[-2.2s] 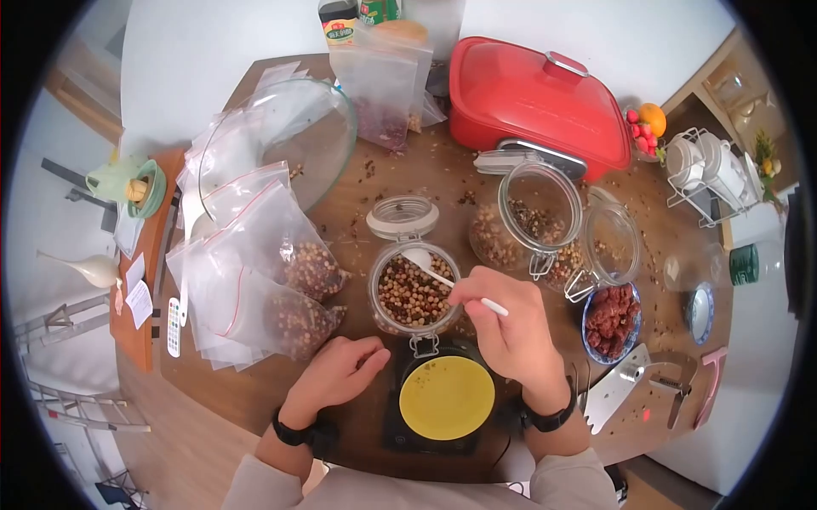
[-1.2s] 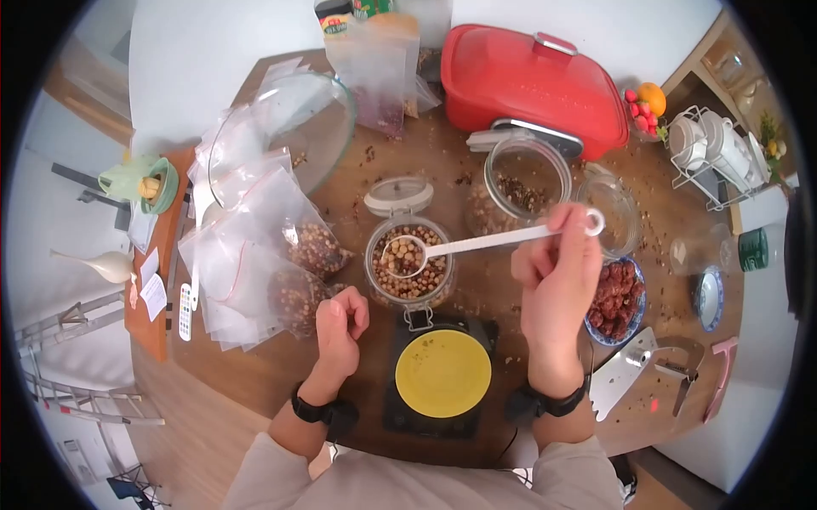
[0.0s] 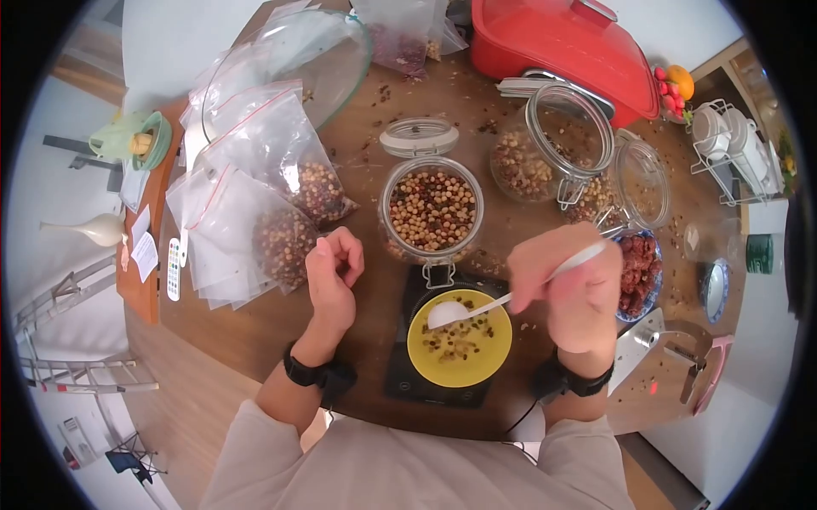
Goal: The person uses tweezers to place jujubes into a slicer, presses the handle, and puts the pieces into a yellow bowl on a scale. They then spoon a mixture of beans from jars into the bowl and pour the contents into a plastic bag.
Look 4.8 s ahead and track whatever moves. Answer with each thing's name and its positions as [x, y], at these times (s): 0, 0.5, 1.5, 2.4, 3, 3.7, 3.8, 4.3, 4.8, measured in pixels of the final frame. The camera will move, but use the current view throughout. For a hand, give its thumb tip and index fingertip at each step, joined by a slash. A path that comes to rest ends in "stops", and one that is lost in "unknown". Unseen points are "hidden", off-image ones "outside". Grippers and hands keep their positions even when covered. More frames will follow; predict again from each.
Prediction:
white long-handled plastic spoon: [506, 298] [555, 241] [567, 250] [606, 224] [467, 206] [471, 214] [462, 207] [474, 197] [524, 193]
left hand: [316, 234]/[350, 265] [227, 253]/[271, 269] [309, 341]/[304, 339] [407, 290]/[392, 291] [373, 243]/[376, 257] [375, 246]/[377, 258] [377, 249]/[377, 258] [375, 246]/[376, 258] [372, 241]/[377, 259]
right hand: [546, 266]/[520, 299] [696, 213]/[627, 228] [717, 252]/[645, 242] [710, 243]/[637, 223] [473, 252]/[462, 224] [471, 250]/[474, 244] [460, 242]/[463, 235] [535, 167]/[503, 193] [632, 180]/[587, 192]

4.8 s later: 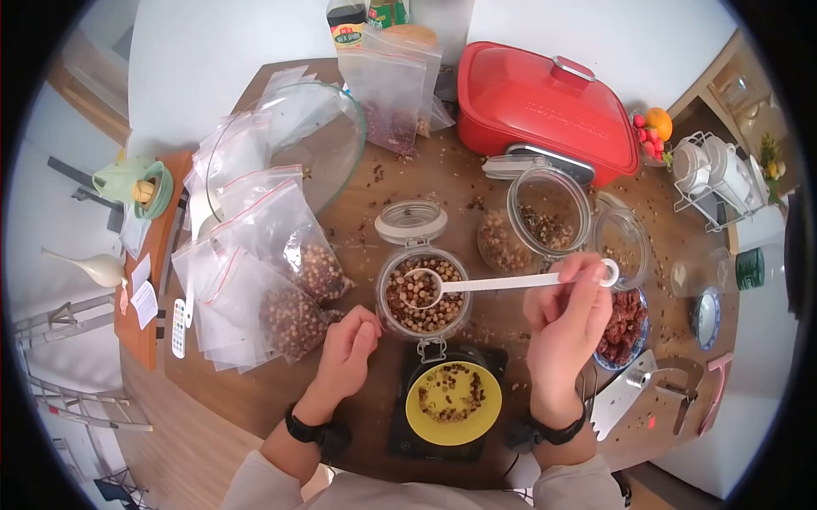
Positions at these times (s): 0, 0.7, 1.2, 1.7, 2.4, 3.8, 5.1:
white long-handled plastic spoon: [503, 283] [520, 353] [504, 374] [497, 321] [450, 310] [517, 285] [518, 377]
left hand: [370, 321]/[376, 335] [371, 321]/[375, 335] [371, 320]/[374, 334] [371, 321]/[374, 335] [372, 321]/[374, 335] [371, 320]/[375, 334] [383, 334]/[368, 313]
right hand: [601, 261]/[561, 276] [598, 281]/[553, 332] [603, 335]/[540, 376] [541, 323]/[517, 326] [441, 344]/[448, 335] [631, 257]/[585, 272] [640, 349]/[550, 391]

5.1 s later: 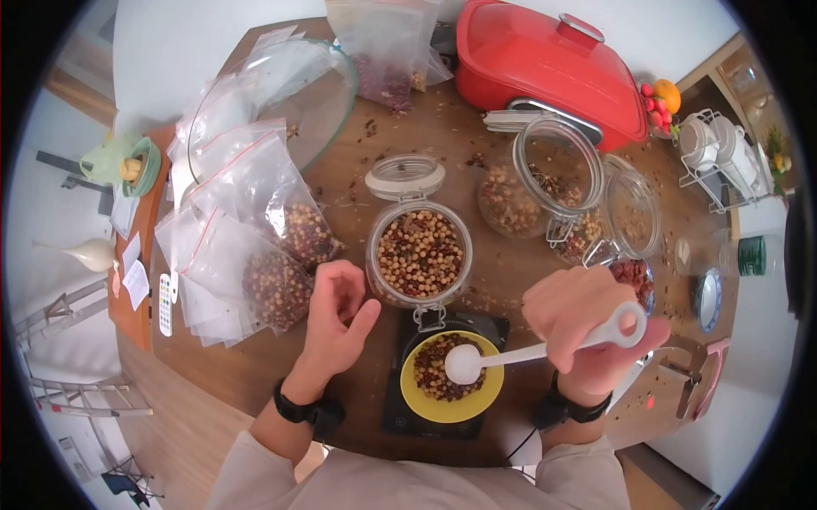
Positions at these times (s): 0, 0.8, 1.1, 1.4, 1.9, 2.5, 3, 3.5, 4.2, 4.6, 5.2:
white long-handled plastic spoon: [534, 352] [683, 343] [708, 311] [734, 272] [712, 266] [584, 234] [561, 242] [587, 228] [605, 309] [537, 373] [640, 262]
small clip-top glass jar of beans: [419, 256] [411, 188] [395, 163] stops
large wide clip-top glass jar of beans: [541, 180] [541, 180] [541, 180] [541, 180] [520, 212] [510, 236] stops
left hand: [375, 300]/[358, 277] [392, 241]/[379, 194] [379, 227]/[386, 171] [551, 241]/[579, 194] [516, 273]/[519, 242] [426, 222]/[429, 199] [413, 218]/[423, 202] [435, 229]/[426, 219] [442, 234]/[442, 225] [442, 239]/[441, 228] [446, 239]/[445, 230]
right hand: [679, 322]/[566, 369] [770, 357]/[708, 363] [777, 357]/[748, 350] unknown

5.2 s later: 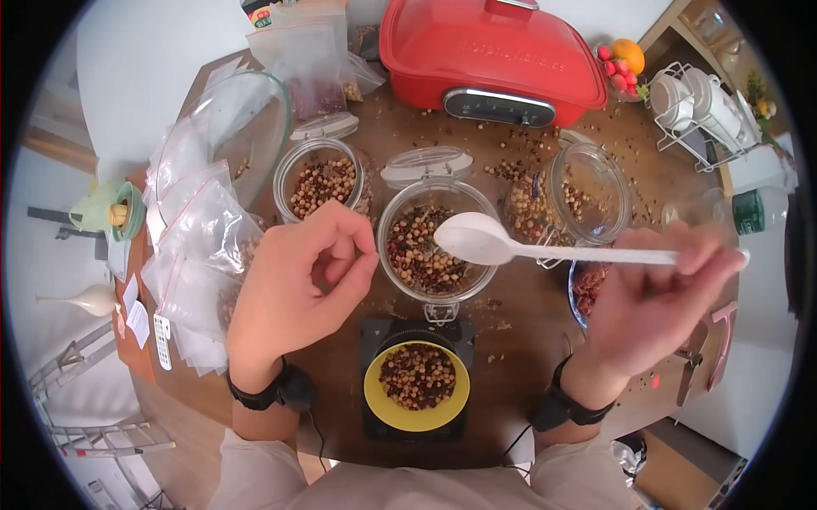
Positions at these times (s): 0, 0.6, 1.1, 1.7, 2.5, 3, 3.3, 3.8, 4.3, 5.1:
white long-handled plastic spoon: [587, 254] [470, 231] [483, 235] [546, 210] [517, 320] [427, 373] [434, 378] [447, 400] [618, 398] [761, 335]
large wide clip-top glass jar of beans: [435, 244] [435, 244] [435, 244] [435, 244] [435, 244] [435, 244] [440, 242] [435, 193] [425, 178] [420, 173]
left hand: [363, 258]/[355, 251] [379, 274]/[367, 259] [376, 273]/[368, 262] [377, 270]/[367, 261] [374, 269]/[364, 259] [375, 269]/[368, 258] [396, 295]/[390, 271] [416, 264]/[398, 221] [406, 240]/[390, 187] [582, 278]/[598, 244]
right hand: [736, 251]/[674, 262] [492, 215]/[481, 231] [540, 184]/[511, 227] [663, 178]/[621, 199] [613, 200]/[582, 278] [431, 412]/[438, 398] [445, 451]/[464, 406] [474, 482]/[486, 426] [719, 407]/[641, 405] [745, 378]/[733, 372]

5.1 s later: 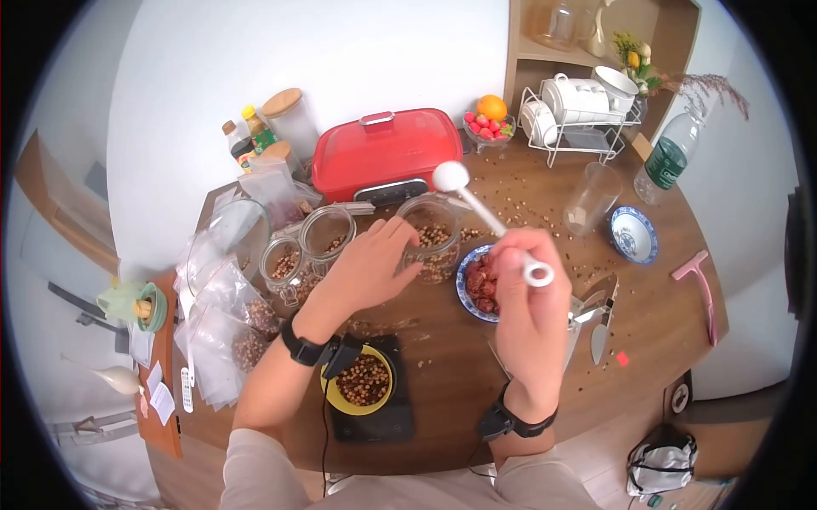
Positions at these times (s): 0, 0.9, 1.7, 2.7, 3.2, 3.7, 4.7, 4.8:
white long-handled plastic spoon: [488, 217] [385, 283] [399, 274] [434, 268] [383, 322] [339, 345] [413, 266] [386, 267]
medium clip-top glass jar of beans: [429, 237] [386, 288] stops
left hand: [414, 267]/[412, 244] [335, 308]/[324, 302] [349, 316]/[343, 312] [346, 329]/[341, 326] [198, 311]/[231, 308] [277, 279]/[273, 299] [331, 313]/[320, 318] [345, 327]/[338, 326]
right hand: [504, 252]/[493, 256] [402, 311]/[383, 297] [414, 246]/[410, 272] [495, 211]/[474, 233] [415, 242]/[403, 275] [339, 321]/[345, 337] [459, 244]/[442, 260] [397, 262]/[399, 268]

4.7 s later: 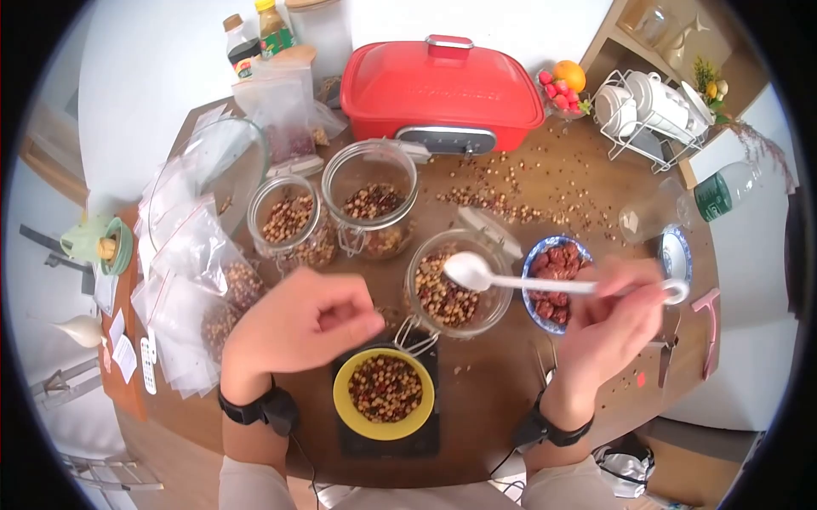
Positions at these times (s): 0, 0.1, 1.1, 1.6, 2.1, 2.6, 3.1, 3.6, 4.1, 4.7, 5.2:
white long-handled plastic spoon: [557, 286] [513, 279] [497, 272] [524, 257] [541, 256] [514, 300] [434, 378] [394, 439] [544, 320] [487, 278] [515, 253]
medium clip-top glass jar of beans: [456, 284] [456, 284] [456, 284] [456, 284] [456, 284] [456, 284] [456, 284] [456, 284] [456, 284] [463, 270] [481, 242]
left hand: [375, 322]/[353, 326] [391, 339]/[376, 333] [393, 340]/[381, 332] [394, 340]/[382, 332] [392, 337]/[380, 329] [364, 290]/[347, 301] [332, 345]/[320, 348] [333, 366]/[316, 359] [374, 359]/[354, 354] [424, 363]/[435, 331] [418, 345]/[441, 280]
right hand: [657, 285]/[601, 287] [551, 283]/[526, 281] [539, 228]/[514, 261] [605, 213]/[575, 235] [633, 221]/[602, 236] [625, 230]/[595, 250] [506, 307]/[472, 345] [424, 456]/[419, 434] [690, 327]/[628, 323] [493, 272]/[494, 271] [520, 236]/[524, 239]

